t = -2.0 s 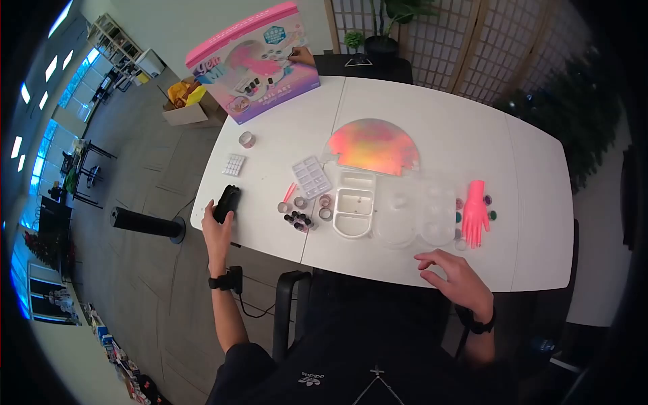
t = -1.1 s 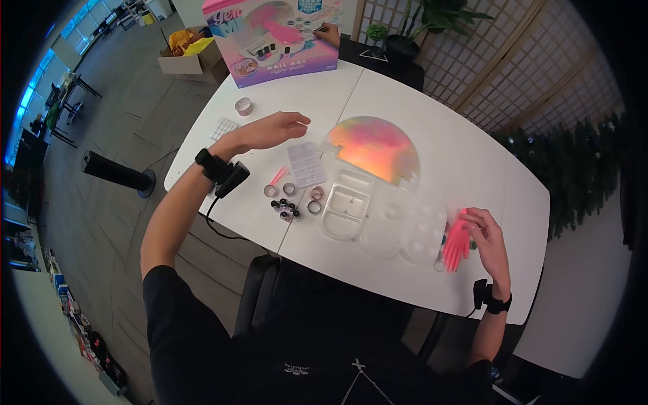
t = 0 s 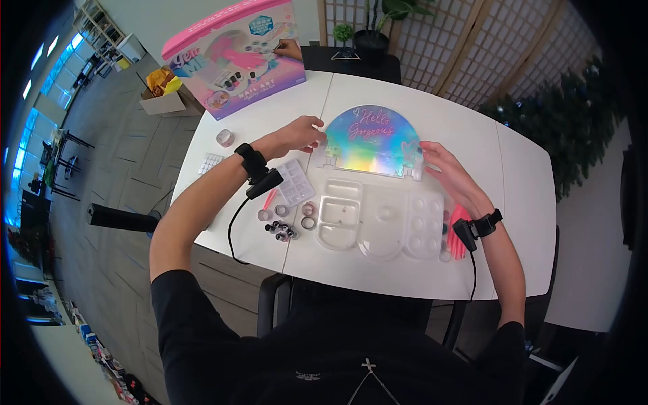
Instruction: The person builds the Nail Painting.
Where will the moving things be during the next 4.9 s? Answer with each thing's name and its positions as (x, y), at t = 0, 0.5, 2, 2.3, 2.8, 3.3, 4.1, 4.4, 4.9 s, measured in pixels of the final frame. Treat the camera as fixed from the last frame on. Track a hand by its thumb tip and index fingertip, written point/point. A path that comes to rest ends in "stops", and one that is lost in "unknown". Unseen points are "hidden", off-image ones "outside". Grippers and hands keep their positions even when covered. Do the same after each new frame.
holographic semicircular backdrop panel: (372, 142) (386, 141) (401, 175) (395, 173) (398, 178) (400, 182) (391, 173) stops
purple glitter pot: (478, 213) (478, 213) (478, 213) (478, 213) (478, 213) (478, 213) (476, 211) (476, 211) (447, 212)
left hand: (326, 137)/(322, 131) (348, 131)/(349, 133) (409, 159)/(389, 165) (439, 151)/(411, 160) (435, 165)/(402, 178) (432, 170)/(405, 179) (425, 270)/(440, 247) (412, 272)/(425, 257) (405, 266)/(421, 252)
right hand: (425, 152)/(417, 146) (395, 226)/(399, 185) (379, 246)/(374, 210) (379, 246)/(375, 210) unknown

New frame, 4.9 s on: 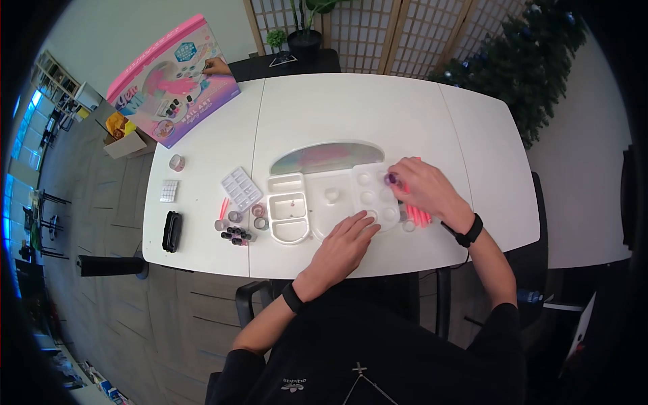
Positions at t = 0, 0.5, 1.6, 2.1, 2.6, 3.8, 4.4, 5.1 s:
purple glitter pot: (391, 179) (362, 178) stops
green glitter pot: (437, 188) (437, 188) (439, 188) (393, 180) (381, 176) stops
pink glitter pot: (398, 184) (398, 184) (398, 184) hidden hidden (398, 182) (369, 196) (368, 196)
right hand: (396, 185)/(395, 172) (367, 184)/(366, 176) (442, 195)/(442, 186) (398, 188)/(398, 177) (388, 183)/(386, 173) (400, 185)/(404, 183) (370, 201)/(375, 195) (408, 202)/(406, 190)

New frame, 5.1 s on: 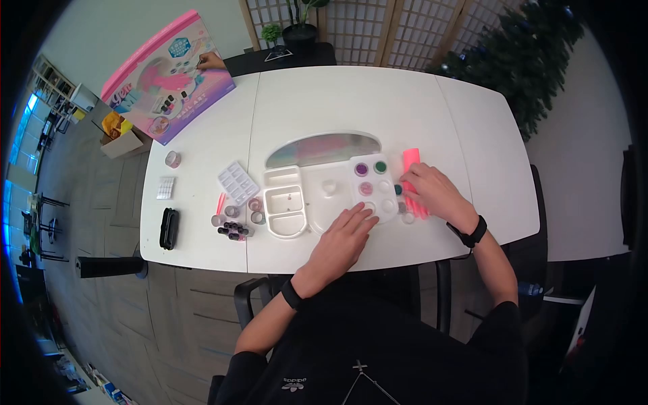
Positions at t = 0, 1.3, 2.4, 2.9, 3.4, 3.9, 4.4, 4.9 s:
teal glitter pot: (399, 188) (384, 185) stops
silver glitter pot: (402, 207) (402, 206) (368, 207) stops
white glitter pot: (408, 218) hidden hidden (409, 218) (399, 206) (389, 205) stops
left hand: (364, 237)/(375, 219) (365, 238)/(377, 219) (360, 227)/(365, 204) (361, 225)/(369, 204) (360, 223)/(369, 204) (359, 224)/(369, 205) (282, 227)/(289, 215) (219, 232)/(216, 224)
right hand: (407, 193)/(405, 181) (402, 210)/(405, 199) (372, 217)/(372, 203) (410, 226)/(412, 213) (400, 214)/(402, 198) (389, 212)/(390, 198) (390, 212)/(391, 196) (386, 211)/(383, 192)

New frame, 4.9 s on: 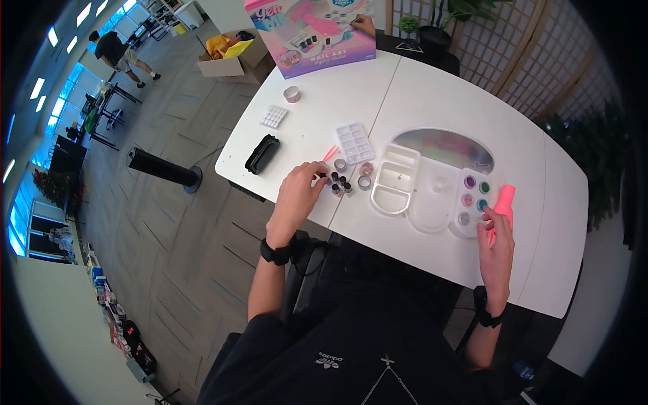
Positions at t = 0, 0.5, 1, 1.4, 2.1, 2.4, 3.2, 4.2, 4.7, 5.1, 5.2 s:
purple nail polish bottle: (320, 176) (348, 180) (387, 195) stops
pink nail polish bottle: hidden hidden hidden (338, 189) (331, 183) (328, 183) (391, 202) stops
light pink nail polish bottle: hidden hidden hidden hidden (325, 185) (322, 189) (415, 221) (389, 231) stops
left hand: (324, 178)/(323, 170) (366, 176)/(355, 171) (390, 198)/(382, 186) (339, 173)/(342, 164) (330, 185)/(331, 172) (320, 179)/(322, 169) (396, 197)/(399, 184) (396, 204)/(404, 185) (345, 187)/(350, 173) stops
right hand: (481, 227)/(485, 210) (454, 233)/(454, 221) (445, 237)/(445, 226) (443, 237)/(442, 227) (437, 242)/(436, 232) (438, 242)/(438, 232) (411, 228)/(414, 216) (396, 238)/(399, 222) (411, 238)/(411, 224) stops

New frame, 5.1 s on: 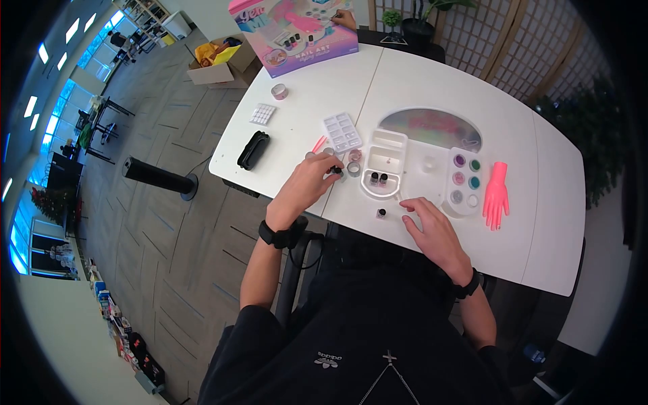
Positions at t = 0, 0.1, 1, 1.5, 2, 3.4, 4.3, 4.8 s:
clear glitter nail polish bottle: (339, 173) (339, 173) (422, 207) (411, 175) (396, 177) stops
teal nail polish bottle: (332, 169) (332, 168) (405, 207) (429, 208) (453, 220) hidden (446, 225) hidden
blue patterned tape roll: (353, 169) (353, 169) (353, 169) (353, 169) (353, 169) (353, 169) (354, 169) (368, 175)
left hand: (336, 177)/(340, 165) (336, 174)/(340, 163) (411, 203)/(420, 191) (401, 173)/(410, 163) (391, 181)/(398, 173) (429, 306)/(474, 295) (352, 178)/(355, 168) (363, 188)/(361, 180)
right hand: (406, 219)/(404, 206) (407, 217)/(406, 204) (400, 213)/(411, 178) (427, 215)/(425, 205) (450, 227)/(451, 213) (451, 234)/(454, 214) (445, 231)/(443, 215) (426, 232)/(422, 219)

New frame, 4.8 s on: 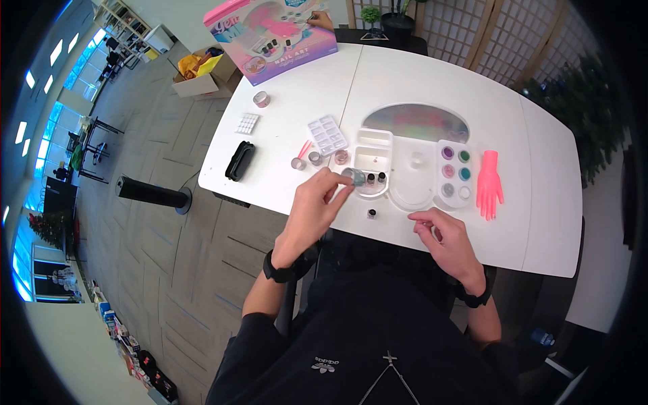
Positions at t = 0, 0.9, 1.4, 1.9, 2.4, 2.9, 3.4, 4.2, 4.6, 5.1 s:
blue patterned tape roll: (353, 177) (400, 213) (406, 216) (407, 216) (405, 218) (404, 214) (399, 219) (409, 221) (407, 214) (403, 216)
left hand: (350, 190)/(347, 183) (395, 225)/(395, 215) (401, 230)/(396, 223) (401, 229)/(403, 220) (398, 232)/(398, 225) (398, 224)/(400, 217) (394, 221)/(391, 221) (406, 236)/(399, 230) (402, 220)/(396, 219) (394, 212)/(391, 221)
right hand: (417, 229)/(412, 217) (401, 223)/(401, 224) (412, 222)/(407, 220) (409, 225)/(411, 228) (411, 225)/(409, 222) (405, 223)/(409, 224) (401, 229)/(404, 225) (415, 218)/(412, 225) (418, 221)/(410, 218) (403, 230)/(405, 216)

